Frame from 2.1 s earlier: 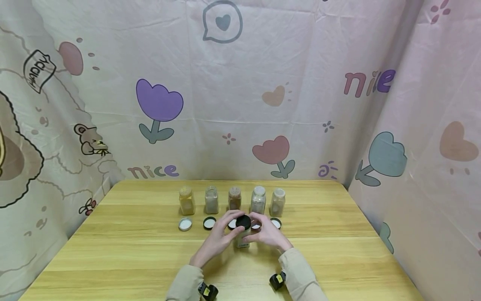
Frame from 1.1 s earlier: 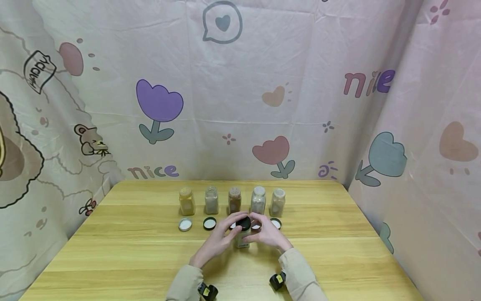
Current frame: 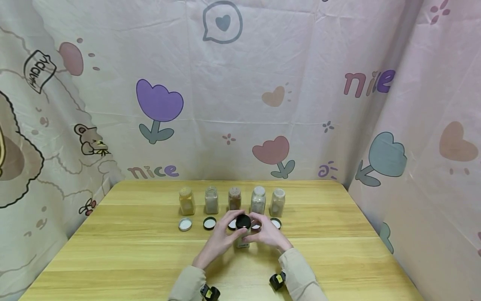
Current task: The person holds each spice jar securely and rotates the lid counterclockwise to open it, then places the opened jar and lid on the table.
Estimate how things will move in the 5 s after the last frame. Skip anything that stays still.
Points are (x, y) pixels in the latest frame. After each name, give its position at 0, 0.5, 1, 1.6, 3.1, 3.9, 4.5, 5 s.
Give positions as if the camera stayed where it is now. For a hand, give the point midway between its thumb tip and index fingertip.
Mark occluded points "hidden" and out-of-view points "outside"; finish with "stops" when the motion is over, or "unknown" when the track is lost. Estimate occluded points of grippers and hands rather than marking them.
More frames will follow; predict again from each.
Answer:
glass spice jar with pale seasoning: (243, 236) (243, 236) (243, 236) (243, 236) (255, 236) (264, 237) (275, 236) (287, 233)
black jar lid with white liner: (243, 222) (244, 222) (243, 222) (244, 222) (241, 223) (241, 226) (242, 229) (244, 232)
left hand: (242, 223) (241, 222) (241, 223) (241, 223) (243, 223) (243, 230) (243, 235) (246, 237)
right hand: (237, 234) (237, 234) (237, 234) (237, 234) (249, 240) (260, 240) (273, 239) (285, 236)

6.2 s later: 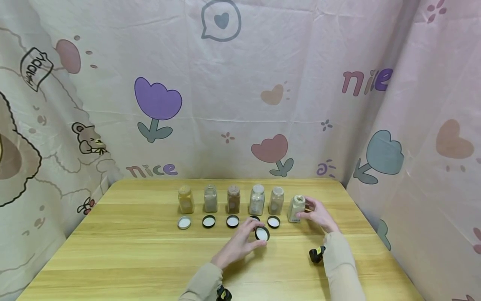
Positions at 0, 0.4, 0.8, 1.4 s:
black jar lid with white liner: (262, 234) (271, 232) (280, 229) (289, 226)
left hand: (262, 238) (270, 232) (278, 230) (287, 226)

